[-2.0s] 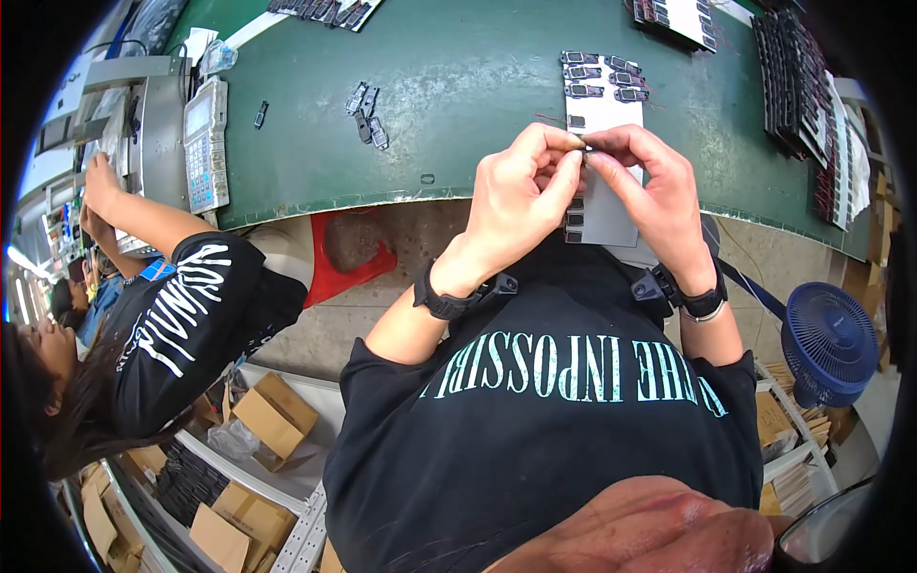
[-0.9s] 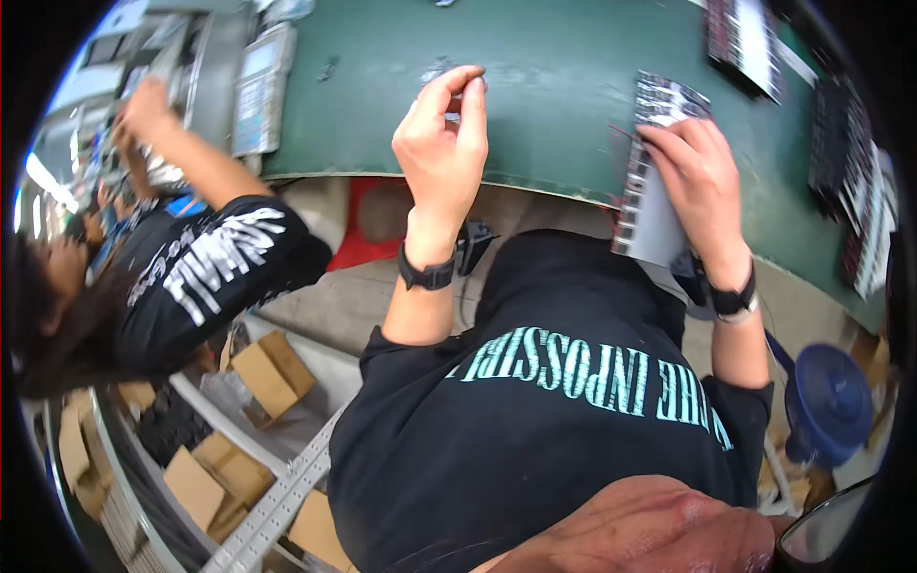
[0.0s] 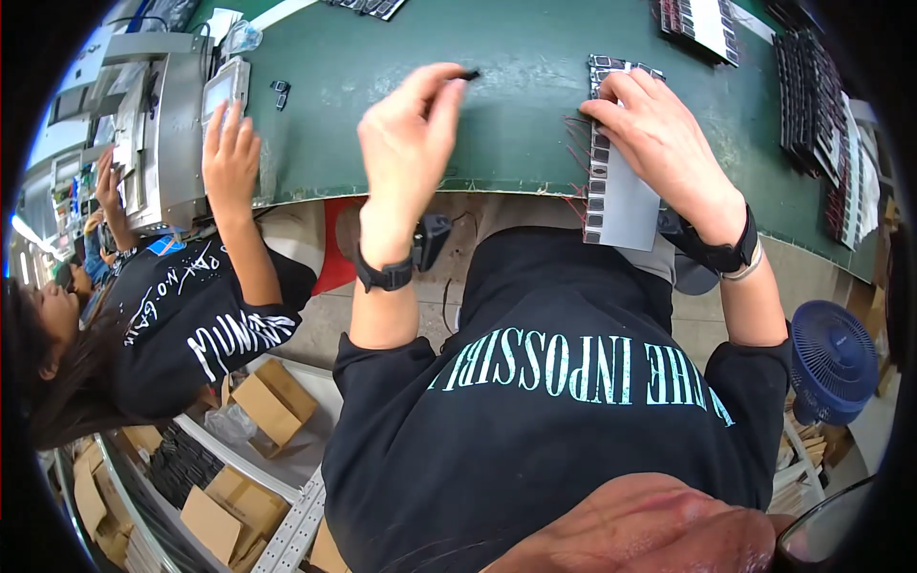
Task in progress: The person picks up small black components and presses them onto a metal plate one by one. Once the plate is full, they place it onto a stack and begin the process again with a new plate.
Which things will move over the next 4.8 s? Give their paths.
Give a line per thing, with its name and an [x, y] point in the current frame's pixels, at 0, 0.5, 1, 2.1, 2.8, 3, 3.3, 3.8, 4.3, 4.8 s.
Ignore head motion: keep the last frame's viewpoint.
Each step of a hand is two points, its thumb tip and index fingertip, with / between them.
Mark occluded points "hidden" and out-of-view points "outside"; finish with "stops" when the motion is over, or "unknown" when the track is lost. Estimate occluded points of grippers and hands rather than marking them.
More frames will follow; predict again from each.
black plastic housing: [467, 74] [532, 109] [512, 87] [595, 139] [623, 200] [623, 203] [619, 187] [599, 136] [599, 130] [619, 124]
small black wired speaker: hidden [579, 101] [562, 73] [603, 140] hidden hidden hidden hidden hidden hidden
left hand: [453, 90]/[454, 77] [522, 125]/[533, 98] [506, 98]/[513, 75] [585, 147]/[599, 120] [610, 201]/[617, 187] [608, 204]/[616, 191] [606, 188]/[612, 174] [583, 134]/[597, 129] [586, 130]/[596, 123] [608, 133]/[603, 115]
right hand: [615, 127]/[603, 111] [592, 108]/[577, 91] [569, 87]/[556, 68] [616, 146]/[613, 134] unknown

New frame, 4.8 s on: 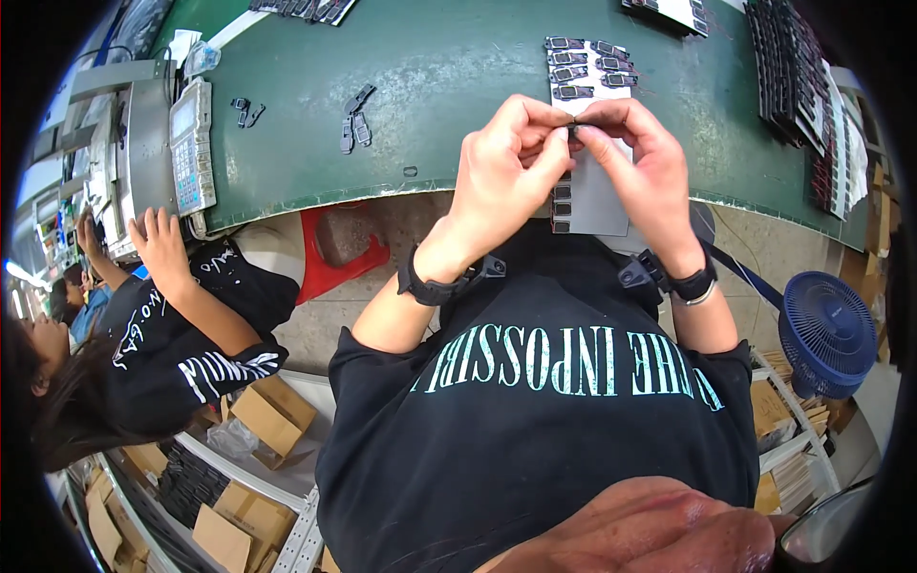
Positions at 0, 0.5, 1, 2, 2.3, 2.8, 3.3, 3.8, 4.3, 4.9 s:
black plastic housing: [573, 127] [591, 124] [589, 155] [574, 127] [570, 119] stops
black plastic housing: [360, 99] [360, 99] [360, 99] [380, 90] [423, 90] [580, 102] [565, 114] [564, 126] [564, 136] [639, 112]
small black wired speaker: [561, 134] [561, 134] [561, 134] [557, 157] [575, 152] [581, 111] [569, 111] hidden hidden hidden
left hand: [562, 138]/[556, 119] [539, 130]/[539, 113] [509, 159]/[510, 144] [395, 131]/[390, 132] [420, 120]/[418, 118] [558, 115]/[561, 93] [554, 124]/[560, 90] [549, 131]/[551, 103] [550, 136]/[548, 122] [590, 184]/[590, 148]
right hand: [585, 139]/[580, 119] [610, 126]/[606, 113] [616, 155]/[610, 137] [581, 187]/[574, 177] [583, 187]/[573, 167] [591, 107]/[582, 87] [584, 113]/[578, 99] [572, 117]/[568, 102] [564, 135]/[556, 104] [663, 144]/[665, 130]

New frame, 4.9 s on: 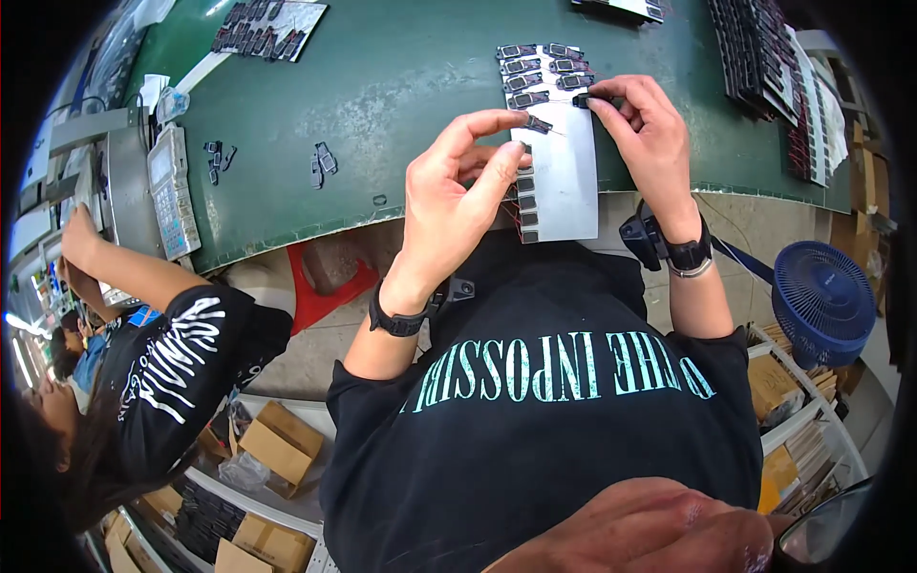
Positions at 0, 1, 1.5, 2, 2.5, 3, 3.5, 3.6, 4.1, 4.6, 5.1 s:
black plastic housing: [595, 100] [519, 23] stops
black plastic housing: [317, 172] [341, 157] [322, 134] [402, 103] [406, 103] [460, 77] [465, 84] [468, 90] [480, 101] [539, 89] [553, 81]
small black wired speaker: hidden [515, 172] [478, 118] [431, 66] [432, 71] [443, 35] [413, 55] hidden hidden hidden hidden
left hand: [515, 150]/[512, 118] [334, 178]/[314, 176] [292, 163]/[282, 160] [329, 110]/[322, 108] [352, 106]/[336, 87] [398, 72]/[388, 46] [404, 77]/[400, 51] [406, 78]/[403, 52] [418, 87]/[418, 61] [415, 80]/[408, 46] [432, 118]/[435, 95]
right hand: [597, 106]/[597, 92] [529, 175]/[521, 163] [499, 127]/[478, 107] [461, 85]/[422, 46] [456, 85]/[424, 49] [450, 29]/[442, 20] [420, 50]/[418, 43] [424, 53]/[423, 47] [432, 61]/[427, 44] [504, 63]/[502, 40] [543, 72]/[540, 58]

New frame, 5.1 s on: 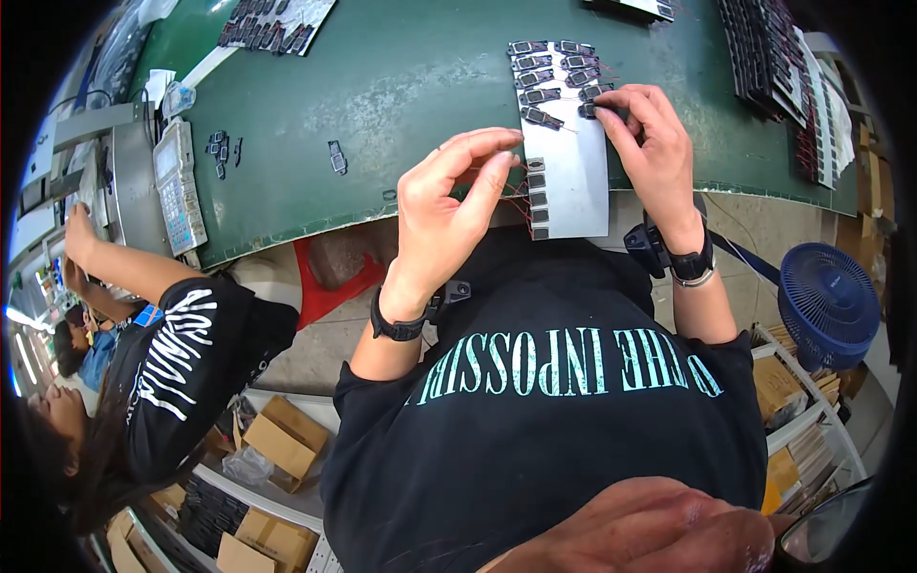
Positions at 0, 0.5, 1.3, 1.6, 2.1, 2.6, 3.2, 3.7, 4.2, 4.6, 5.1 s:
black plastic housing: [593, 110] hidden hidden hidden hidden hidden hidden hidden [585, 89] stops
black plastic housing: [337, 158] [337, 158] [406, 81] [421, 82] [407, 61] [462, 53] [482, 71] [527, 91] [630, 114] [520, 79] [520, 79]
small black wired speaker: [536, 165] [536, 142] [535, 99] [560, 82] [516, 76] [492, 71] hidden hidden hidden hidden hidden
left hand: [504, 161]/[508, 136] [324, 173]/[313, 169] [403, 96]/[387, 84] [415, 90]/[396, 69] [405, 78]/[389, 60] [459, 73]/[451, 46] [483, 93]/[475, 68] [526, 119]/[519, 87] [561, 154]/[566, 127] [610, 169]/[617, 120] [563, 151]/[559, 85]
right hand: [604, 118]/[603, 103] [559, 185]/[549, 172] [523, 94]/[509, 72] [545, 62]/[533, 46] [495, 55]/[484, 40] [483, 53]/[478, 42] [504, 72]/[494, 58] [537, 104]/[527, 73] [634, 123]/[629, 108] [651, 81]/[632, 54] [601, 75]/[575, 48]

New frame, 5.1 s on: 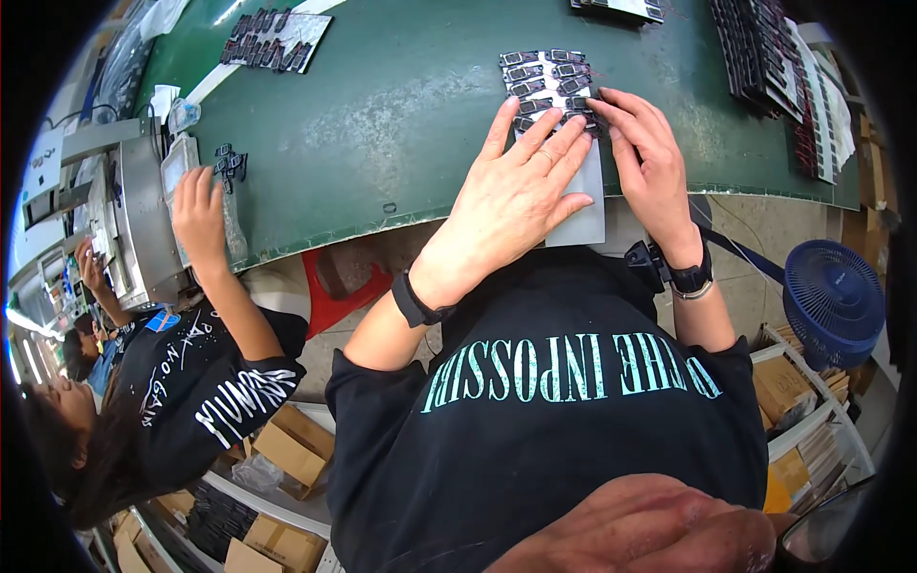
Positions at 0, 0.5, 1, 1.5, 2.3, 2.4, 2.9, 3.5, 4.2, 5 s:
black plastic housing: hidden hidden hidden [443, 160] [483, 146] [489, 144] [518, 135] [542, 139] [536, 143] [548, 164]
pile of black plastic housings: [231, 165] [231, 165] [290, 146] [391, 126] [385, 136] stops
small black wired speaker: [505, 178] [505, 178] [505, 178] [512, 186] [524, 199] [529, 199] [568, 145] [547, 142] hidden hidden
left hand: [583, 201]/[582, 140] [492, 158]/[464, 93] [257, 146]/[227, 130] [408, 139]/[367, 100] [455, 181]/[467, 161] [458, 177]/[469, 159] [497, 138]/[497, 117] [528, 145]/[532, 127] [521, 146]/[527, 130] [536, 167]/[529, 146]
right hand: [619, 129]/[598, 103] [612, 114]/[593, 91] [584, 137]/[566, 117] [545, 194]/[525, 179] [550, 196]/[526, 181] [551, 196]/[528, 182] [585, 146]/[576, 126] [560, 147]/[552, 126] [554, 146]/[547, 128] [562, 168]/[558, 141]

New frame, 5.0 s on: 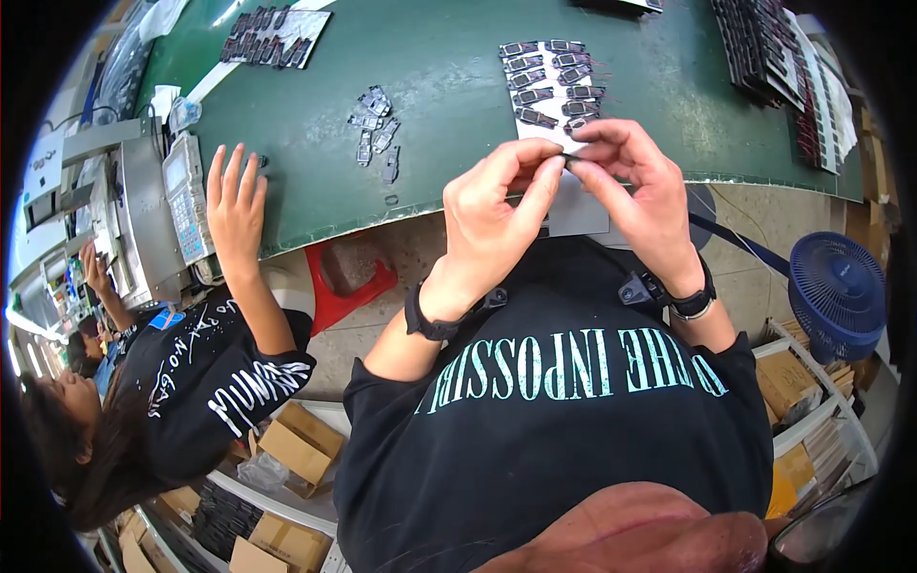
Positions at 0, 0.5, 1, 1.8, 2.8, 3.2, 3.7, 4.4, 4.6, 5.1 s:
black plastic housing: [567, 159] [596, 154] [598, 155] [596, 153] [635, 228] [635, 228] hidden hidden hidden hidden
black plastic housing: [391, 163] [391, 163] [391, 163] [391, 163] [468, 220] [476, 222] [434, 148] [547, 100] [551, 108] [540, 105]
small black wired speaker: hidden hidden hidden hidden [581, 269] [579, 264] [554, 198] [560, 95] hidden hidden
left hand: [555, 164]/[548, 141] [559, 173]/[559, 148] [571, 161]/[580, 139] [548, 161]/[552, 144] [470, 224]/[460, 214] [477, 234]/[465, 221] [441, 168]/[423, 151] [541, 122]/[531, 85] [547, 126]/[539, 91] [536, 124]/[531, 93]
right hand: [583, 166]/[580, 136] [618, 156]/[609, 135] [631, 147]/[611, 118] [621, 168]/[614, 151] [601, 273]/[587, 262] [595, 269]/[578, 254] [575, 203]/[555, 188] [580, 99]/[566, 85] [572, 104]/[560, 89] [557, 104]/[552, 88]

